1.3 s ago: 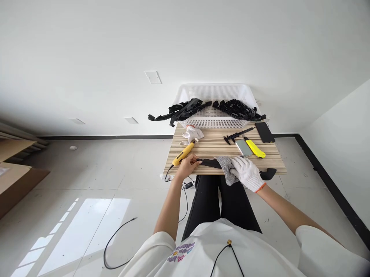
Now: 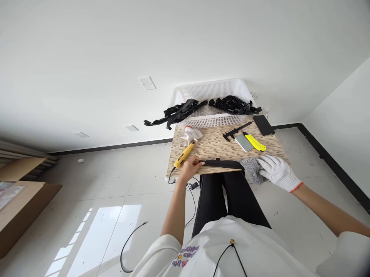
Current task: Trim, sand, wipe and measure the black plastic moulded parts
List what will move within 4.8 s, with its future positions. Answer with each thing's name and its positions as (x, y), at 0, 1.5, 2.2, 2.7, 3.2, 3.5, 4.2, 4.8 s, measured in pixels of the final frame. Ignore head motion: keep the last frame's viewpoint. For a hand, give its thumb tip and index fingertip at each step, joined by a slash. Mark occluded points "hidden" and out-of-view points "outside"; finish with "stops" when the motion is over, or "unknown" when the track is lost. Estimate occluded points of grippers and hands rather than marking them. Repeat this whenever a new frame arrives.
grey wiping cloth: (252, 169) (277, 154) (197, 166) (204, 164) (218, 163) (228, 163) (240, 163) (263, 161)
right hand: (260, 170)/(257, 159) (288, 150)/(291, 143) (203, 167)/(199, 157) (212, 164)/(208, 157) (227, 163)/(224, 156) (236, 163)/(235, 156) (250, 164)/(250, 159) (275, 164)/(274, 160)

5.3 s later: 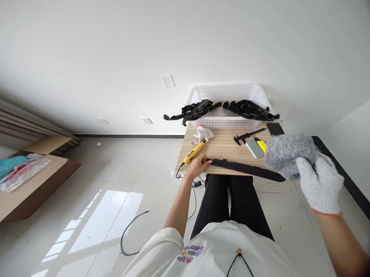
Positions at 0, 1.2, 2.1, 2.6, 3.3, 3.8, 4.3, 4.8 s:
long black plastic moulded part: (247, 169) (250, 170) (249, 170) (249, 171) (246, 163) (251, 161) (248, 162) (247, 162)
grey wiping cloth: (289, 155) (220, 160) (275, 173) (287, 177) (276, 164) (213, 157) (210, 160) (232, 158)
right hand: (297, 163)/(295, 156) (221, 164)/(220, 158) (276, 176)/(275, 168) (285, 174)/(288, 168) (280, 158)/(284, 155) (219, 160)/(218, 153) (217, 162)/(215, 156) (239, 162)/(237, 154)

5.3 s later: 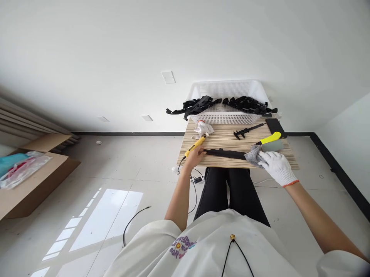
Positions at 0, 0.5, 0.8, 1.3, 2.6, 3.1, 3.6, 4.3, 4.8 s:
long black plastic moulded part: (242, 155) (230, 157) (232, 157) (246, 157) (244, 155) (242, 154) (245, 154) (245, 158) (239, 154)
grey wiping cloth: (253, 155) (253, 163) (259, 165) (260, 158) (234, 154) (252, 154) (266, 155) (279, 157) (251, 152)
yellow utility knife: (271, 138) (272, 137) (277, 136) (271, 130) stops
grey-green sanding block: (272, 146) (272, 146) (280, 143) (223, 130) stops
left hand: (206, 151)/(206, 149) (276, 154)/(276, 149) (270, 150)/(271, 141) (216, 152)/(215, 146) (210, 155)/(212, 153) (211, 155)/(212, 154) (210, 155)/(212, 154) (211, 156)/(209, 155) (213, 156)/(211, 156)
right hand: (260, 160)/(259, 152) (258, 164)/(255, 159) (266, 167)/(260, 159) (267, 162)/(264, 155) (237, 156)/(239, 148) (256, 156)/(256, 147) (270, 156)/(270, 148) (278, 155)/(277, 152) (252, 155)/(260, 146)

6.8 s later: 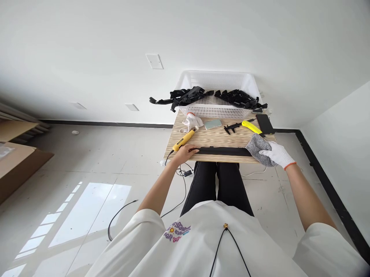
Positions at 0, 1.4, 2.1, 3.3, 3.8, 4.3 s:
grey wiping cloth: hidden (205, 147) (206, 148) (254, 150) (266, 149) (246, 152)

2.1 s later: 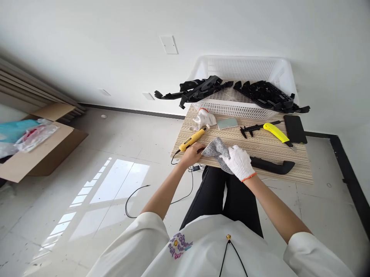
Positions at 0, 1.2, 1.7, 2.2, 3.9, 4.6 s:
long black plastic moulded part: (253, 162) (248, 157) (248, 159) (244, 158) (252, 159) (245, 159)
grey wiping cloth: (217, 152) (275, 162) (293, 164) (265, 163) (209, 146) (224, 159)
left hand: (204, 151)/(207, 150) (208, 151)/(208, 150) (206, 150)/(207, 149) (207, 150)/(207, 148) (233, 168)/(238, 150) (220, 158)/(216, 150)
right hand: (220, 155)/(229, 155) (286, 162)/(281, 154) (288, 161)/(291, 164) (268, 162)/(276, 162) (216, 154)/(225, 151) (237, 161)/(247, 157)

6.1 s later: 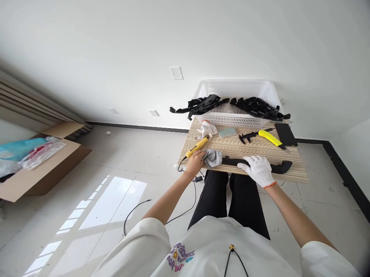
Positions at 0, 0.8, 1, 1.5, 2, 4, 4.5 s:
long black plastic moulded part: (243, 162) (245, 162) (245, 162) (246, 161) (245, 160) (251, 151) (248, 154)
grey wiping cloth: (212, 158) (222, 159) (227, 160) (226, 162) (225, 158) (209, 147) hidden
left hand: (202, 158)/(208, 154) (217, 160)/(218, 157) (226, 161)/(227, 154) (233, 167)/(231, 151) (234, 164)/(231, 147) (222, 131)/(219, 147) unknown
right hand: (240, 164)/(244, 158) (240, 162)/(246, 159) (240, 162)/(246, 158) (242, 161)/(246, 158) (242, 160)/(248, 159) (273, 156)/(281, 161) (264, 162)/(268, 169)

